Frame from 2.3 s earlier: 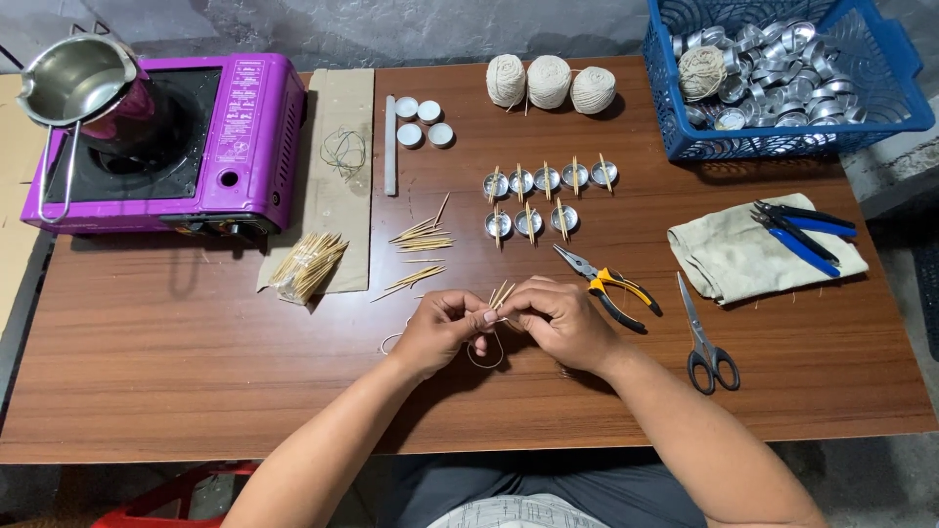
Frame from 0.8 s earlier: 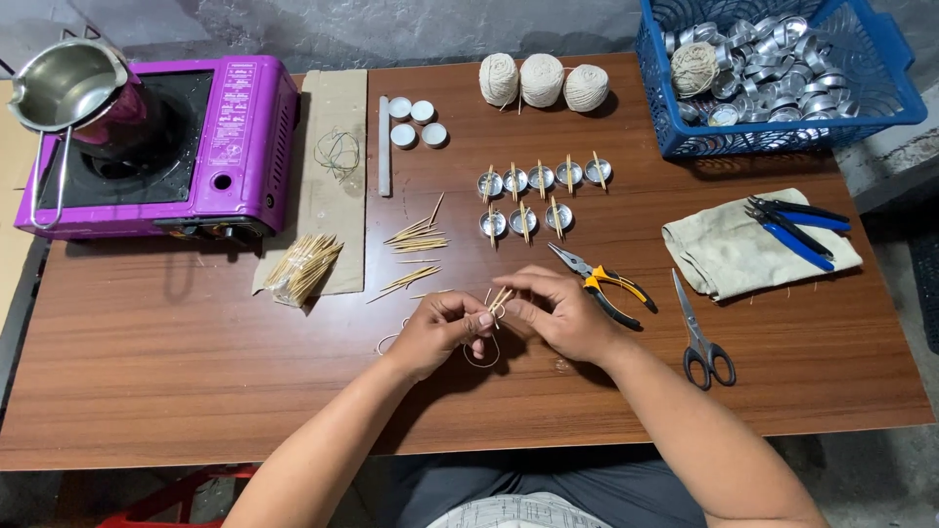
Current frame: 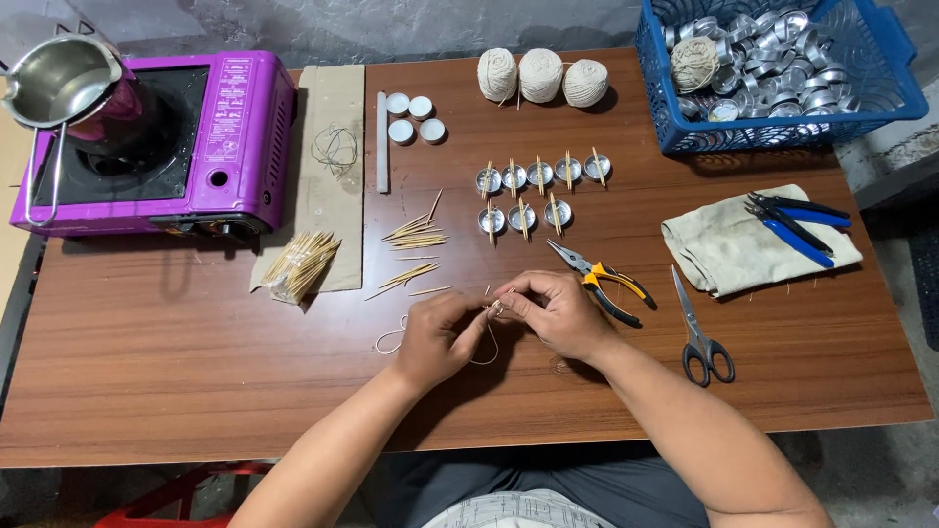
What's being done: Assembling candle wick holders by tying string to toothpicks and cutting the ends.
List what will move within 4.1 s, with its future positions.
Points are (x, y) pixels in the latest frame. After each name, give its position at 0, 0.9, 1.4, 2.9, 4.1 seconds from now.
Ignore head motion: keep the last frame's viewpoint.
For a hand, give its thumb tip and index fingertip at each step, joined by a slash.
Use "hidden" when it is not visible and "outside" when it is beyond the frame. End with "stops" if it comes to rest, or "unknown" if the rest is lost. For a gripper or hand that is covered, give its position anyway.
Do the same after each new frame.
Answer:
black-handled scissors: (695, 334) (695, 334) (695, 334) (694, 333) (531, 384)
right hand: (498, 298)/(494, 301) (495, 306)/(487, 296) (496, 307)/(490, 307) (698, 373)/(702, 330) (552, 419)/(513, 385)

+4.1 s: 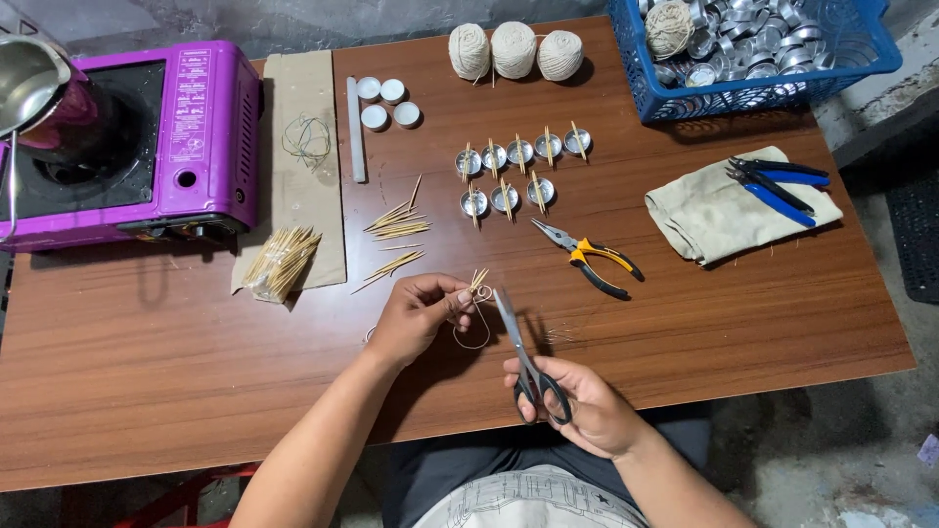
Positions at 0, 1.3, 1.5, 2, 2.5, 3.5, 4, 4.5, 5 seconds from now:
small bundle of toothpicks with wick: (475, 285) (476, 291) (475, 288) (482, 290) (492, 296) (492, 294) (503, 306) (504, 311) (506, 313)
black-handled scissors: (524, 364) (519, 361) (520, 361) (668, 301) (689, 305) stops
left hand: (468, 295)/(474, 297) (469, 304)/(472, 305) (467, 302)/(471, 305) (456, 302)/(467, 296) (468, 304)/(477, 290) (466, 299)/(481, 299) (481, 315)/(490, 307) (485, 321)/(496, 310) (490, 315)/(496, 314)
right hand: (547, 396)/(506, 366) (540, 386)/(501, 368) (532, 388)/(505, 368) (662, 330)/(674, 321) (703, 333)/(700, 316) (612, 266)/(611, 247) (509, 313)/(504, 301) (511, 305)/(506, 309) (515, 306)/(509, 312)

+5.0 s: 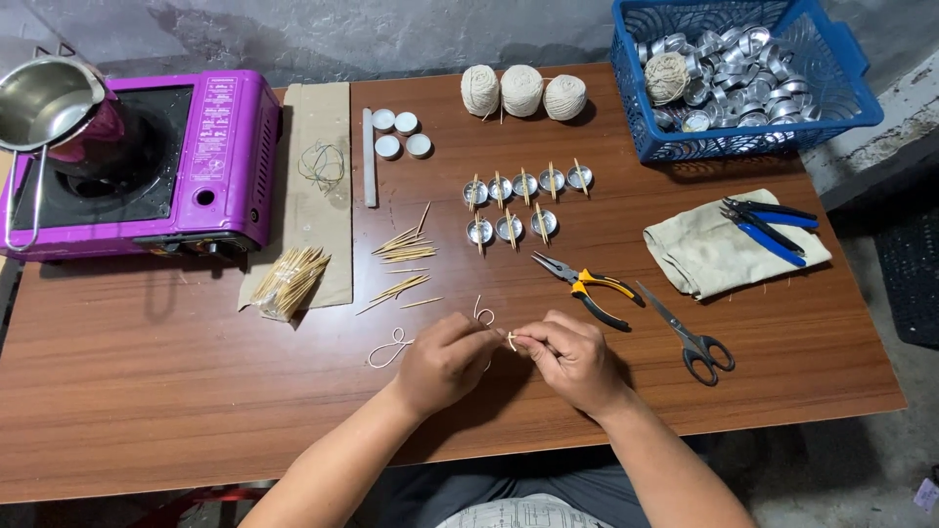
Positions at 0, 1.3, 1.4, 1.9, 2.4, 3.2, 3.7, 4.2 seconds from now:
left hand: (493, 340)/(498, 339) (496, 348)/(496, 354) (498, 352)/(498, 355) (496, 354)/(492, 362) (495, 348)/(490, 359) (494, 342)/(490, 357) (498, 345)/(494, 357) (499, 343)/(497, 352)
right hand: (518, 333)/(512, 338) (509, 340)/(501, 339) (508, 342)/(500, 340) (507, 351)/(501, 352) (511, 343)/(502, 343) (506, 337)/(506, 345) (512, 345)/(515, 348) (511, 344)/(512, 344)

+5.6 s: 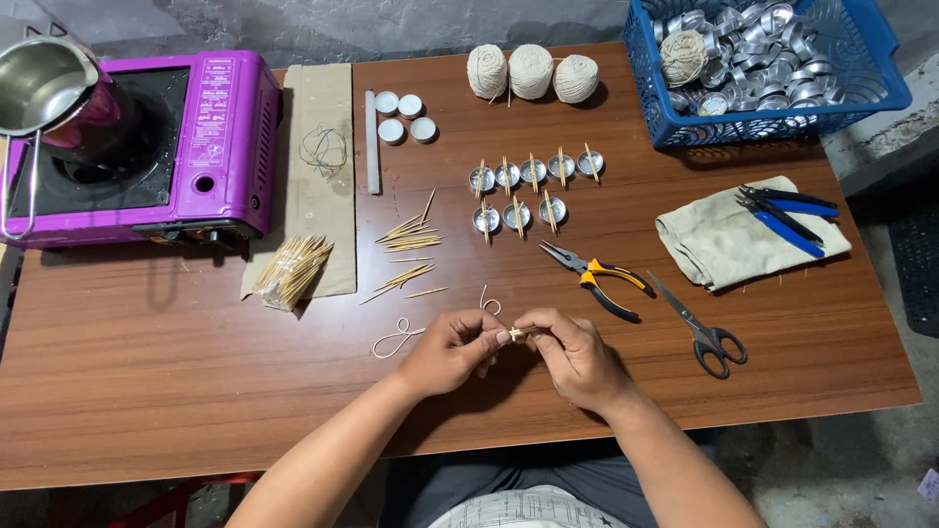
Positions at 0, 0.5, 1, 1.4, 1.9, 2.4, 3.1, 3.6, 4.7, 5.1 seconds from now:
left hand: (506, 334)/(505, 342) (505, 336)/(501, 346) (505, 338)/(497, 348) stops
right hand: (537, 328)/(514, 326) (535, 328)/(513, 330) (532, 336)/(511, 341) (520, 347)/(509, 344) (517, 338)/(512, 329) (515, 338)/(511, 337) (522, 341)/(513, 342) (519, 346)/(522, 337) (519, 348)/(503, 345) (527, 350)/(509, 359)

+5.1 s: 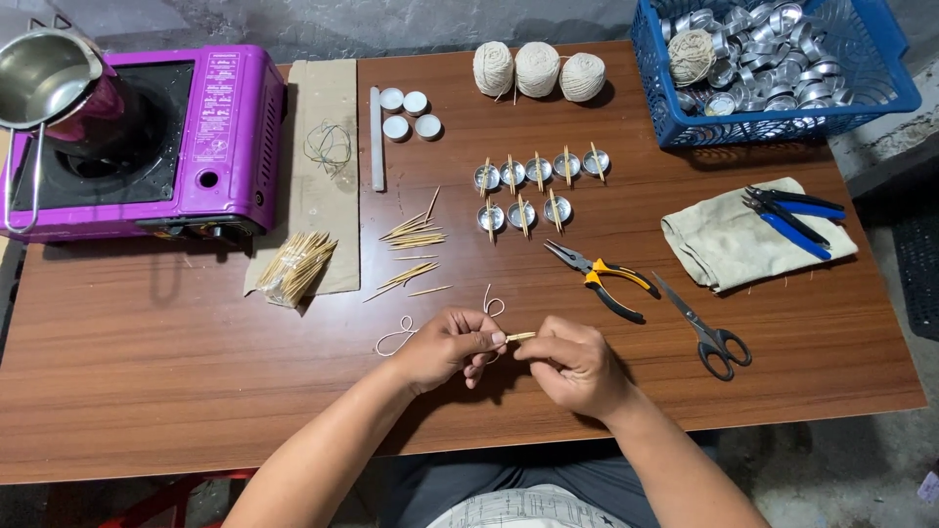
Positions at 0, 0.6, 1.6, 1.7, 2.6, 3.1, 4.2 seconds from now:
right hand: (532, 349)/(514, 358) (526, 342)/(519, 338) (522, 348)/(518, 344) (522, 349)/(520, 345) (528, 340)/(535, 351) (526, 339)/(525, 330) (525, 340)/(523, 340)

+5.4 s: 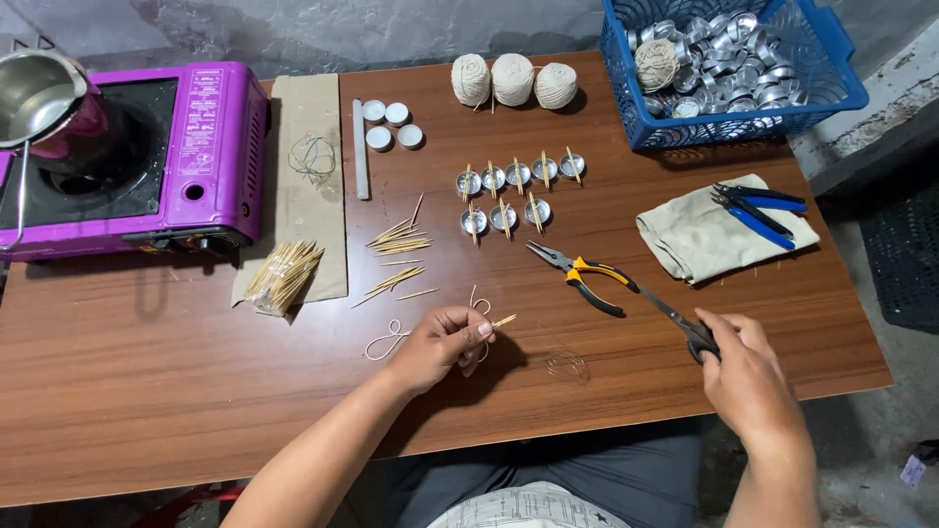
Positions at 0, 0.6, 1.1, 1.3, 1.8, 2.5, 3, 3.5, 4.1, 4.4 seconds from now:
small bundle of toothpicks with wick: (497, 324) (497, 327) (497, 324) (496, 325) (497, 326) (474, 315) (478, 319) (478, 317) (474, 322) (476, 337)
black-handled scissors: (690, 329) (648, 363) (533, 409) (533, 403) (533, 402) (618, 360) (681, 325) stops
yellow and black needle-nose pliers: (575, 270) (575, 270) (575, 270) (575, 270) (575, 270) (575, 270) (575, 270) (575, 270) (556, 339) (554, 366)
left hand: (488, 327)/(489, 342) (489, 329)/(489, 346) (487, 328)/(487, 344) (486, 328)/(487, 345) (486, 327)/(488, 344) (471, 322)/(469, 335) (471, 327)/(473, 339) (476, 320)/(479, 332) (468, 333)/(468, 345) (469, 342)/(471, 355)
right hand: (706, 357)/(701, 311) (662, 396)/(646, 346) (540, 445)/(508, 409) (537, 433)/(509, 402) (531, 430)/(511, 402) (611, 388)/(605, 346) (691, 353)/(689, 335) (582, 309)/(584, 270) (578, 353)/(572, 359) (578, 365)/(569, 378)

